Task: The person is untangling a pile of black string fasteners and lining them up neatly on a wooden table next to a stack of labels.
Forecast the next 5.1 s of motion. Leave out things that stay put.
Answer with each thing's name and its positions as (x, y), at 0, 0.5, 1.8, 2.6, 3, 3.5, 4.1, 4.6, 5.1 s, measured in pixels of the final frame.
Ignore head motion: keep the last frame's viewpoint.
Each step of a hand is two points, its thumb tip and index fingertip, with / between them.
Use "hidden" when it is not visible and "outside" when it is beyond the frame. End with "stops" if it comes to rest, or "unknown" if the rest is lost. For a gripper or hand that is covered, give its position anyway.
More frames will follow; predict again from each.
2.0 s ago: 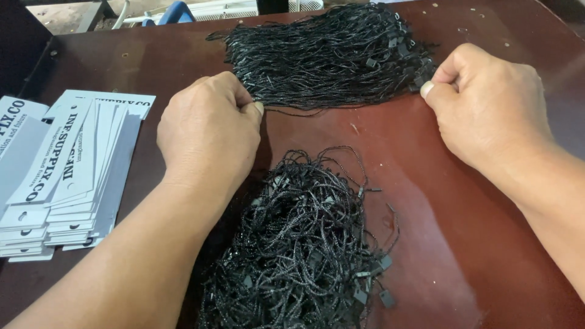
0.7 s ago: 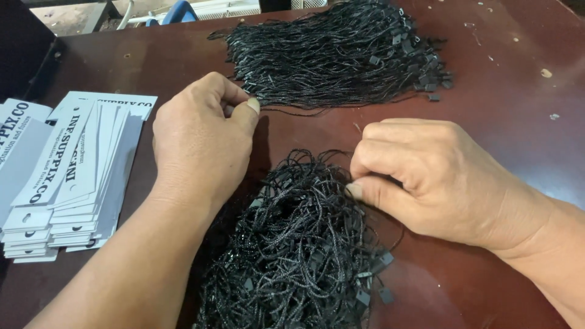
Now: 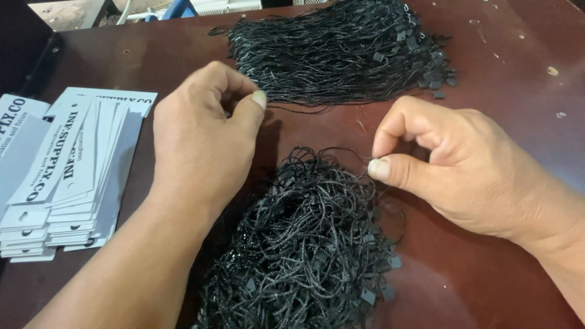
black string fastener: (352, 175) (375, 164) (424, 65) (374, 102) (352, 104) (349, 109) (347, 98) hidden hidden
left hand: (254, 96)/(256, 107) (381, 140)/(377, 115) (417, 100)/(419, 127) (271, 118)/(269, 149) (256, 108)/(256, 122) (238, 98)/(248, 92) (329, 126)/(320, 120) (278, 71)/(258, 113) (264, 68)/(262, 125)
right hand: (372, 165)/(384, 164) (363, 142)/(366, 116) (446, 30)/(459, 27) (479, 89)/(473, 92) (465, 90)/(446, 102) (456, 81)/(449, 89) (395, 121)/(377, 99) (401, 125)/(394, 120) (405, 228)/(386, 210)

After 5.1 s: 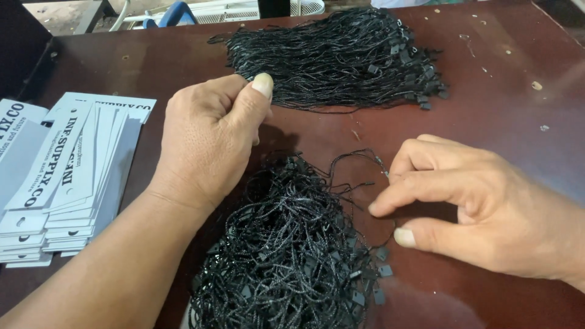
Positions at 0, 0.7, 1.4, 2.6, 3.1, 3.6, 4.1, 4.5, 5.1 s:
black string fastener: hidden hidden (368, 247) (377, 235) (378, 224) (434, 142) (340, 125) (339, 110) (341, 109)
left hand: (263, 79)/(260, 133) (270, 88)/(232, 132) (276, 94)/(256, 137) (282, 102)/(261, 138) (290, 92)/(287, 109) (406, 161)/(400, 197) (256, 119)/(258, 133) (260, 112)/(254, 122) (260, 103)/(249, 111)
right hand: (397, 234)/(378, 216) (383, 219)/(377, 216) (370, 233)/(375, 244) (407, 229)/(420, 237) (414, 194)/(429, 195) (476, 89)/(476, 74) (429, 124)/(423, 127) (424, 104)/(418, 114) (426, 98)/(430, 103)

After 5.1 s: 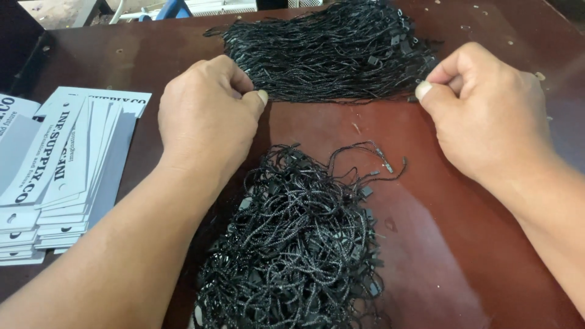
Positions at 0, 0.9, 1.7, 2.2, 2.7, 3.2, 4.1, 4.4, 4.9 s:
black string fastener: hidden (350, 191) (389, 142) (401, 112) (342, 132) (338, 101) (337, 101) hidden hidden
left hand: (258, 95)/(248, 103) (242, 78)/(244, 85) (406, 120)/(391, 124) (360, 150)/(357, 202) (258, 129)/(268, 137) (257, 98)/(253, 110) (244, 88)/(242, 90) (245, 88)/(242, 94) (244, 89)/(244, 97)
right hand: (428, 89)/(432, 94) (357, 191)/(361, 190) (391, 119)/(405, 114) (458, 83)/(461, 83) (421, 113)/(417, 119) (416, 93)/(432, 101) (378, 246)/(363, 226) (376, 230)/(365, 222) (378, 220)/(372, 213)

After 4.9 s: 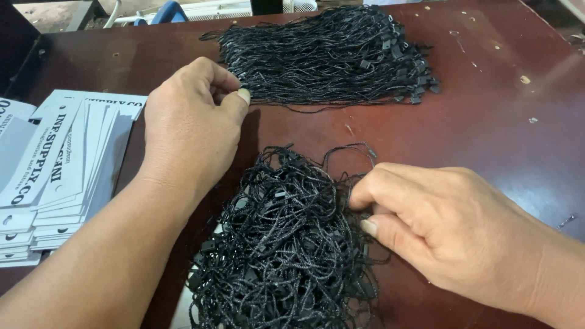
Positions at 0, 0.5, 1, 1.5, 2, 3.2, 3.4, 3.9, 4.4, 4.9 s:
black string fastener: (361, 216) (364, 213) (383, 221) (435, 129) (339, 124) (335, 107) hidden hidden hidden hidden
black string fastener: hidden hidden hidden hidden hidden hidden hidden (348, 192) (348, 187) (413, 113)
left hand: (239, 92)/(239, 99) (235, 90)/(241, 97) (247, 70)/(252, 66) (341, 138)/(331, 165) (243, 130)/(249, 149) (243, 93)/(237, 104) (243, 95)/(239, 105) (243, 94)/(240, 107) (236, 88)/(240, 100) (369, 106)/(362, 123)
right hand: (370, 218)/(364, 212) (381, 209)/(364, 208) (405, 186)/(405, 180) (480, 68)/(480, 54) (434, 114)/(429, 116) (364, 211)/(355, 208) (361, 209)/(340, 197) (368, 189)/(363, 198) (381, 179)/(389, 182) (436, 93)/(438, 84)

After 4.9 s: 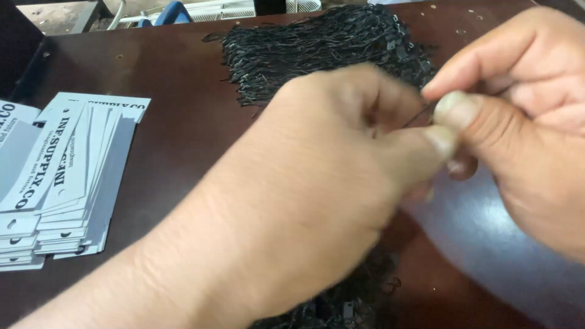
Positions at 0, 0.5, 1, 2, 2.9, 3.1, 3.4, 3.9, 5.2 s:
black string fastener: (416, 117) (371, 107) (415, 154) (367, 107) (343, 107) (344, 107) (346, 105) (345, 106) hidden
black string fastener: hidden hidden hidden hidden hidden hidden hidden (352, 245) (369, 233)
left hand: (371, 111)/(364, 127) (256, 110)/(264, 147) (347, 228)/(352, 214) (261, 107)/(272, 134) (259, 106)/(248, 118) (254, 104)/(243, 113) (247, 103)/(239, 113) (247, 98)/(239, 112) (245, 96)/(241, 111)
right hand: (440, 96)/(443, 87) (485, 78)/(484, 65) (506, 84)/(494, 81) (474, 105)/(460, 100) (428, 89)/(435, 99) (433, 84)/(439, 94) (451, 84)/(445, 93) (357, 244)/(371, 243) (399, 207)/(403, 210)

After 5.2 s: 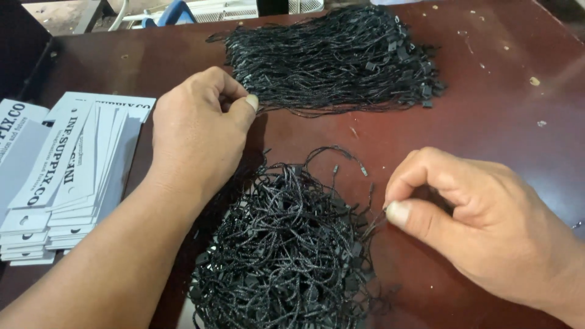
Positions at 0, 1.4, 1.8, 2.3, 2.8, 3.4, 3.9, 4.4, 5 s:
black string fastener: (367, 232) (443, 127) (342, 116) (331, 110) (331, 111) (329, 110) hidden hidden hidden
black string fastener: hidden hidden hidden hidden hidden (370, 247) (354, 230) (377, 223) (429, 147)
left hand: (247, 98)/(243, 113) (425, 186)/(427, 216) (248, 102)/(256, 125) (245, 103)/(241, 111) (245, 103)/(242, 110) (236, 92)/(233, 105) (234, 91)/(234, 107) (260, 83)/(269, 84) (354, 203)/(359, 220)
right hand: (396, 207)/(400, 210) (491, 76)/(499, 67) (429, 123)/(425, 123) (422, 103)/(420, 108) (417, 98)/(421, 104) (376, 242)/(383, 246) (363, 225)/(360, 218) (393, 201)/(366, 199) (508, 83)/(501, 75)

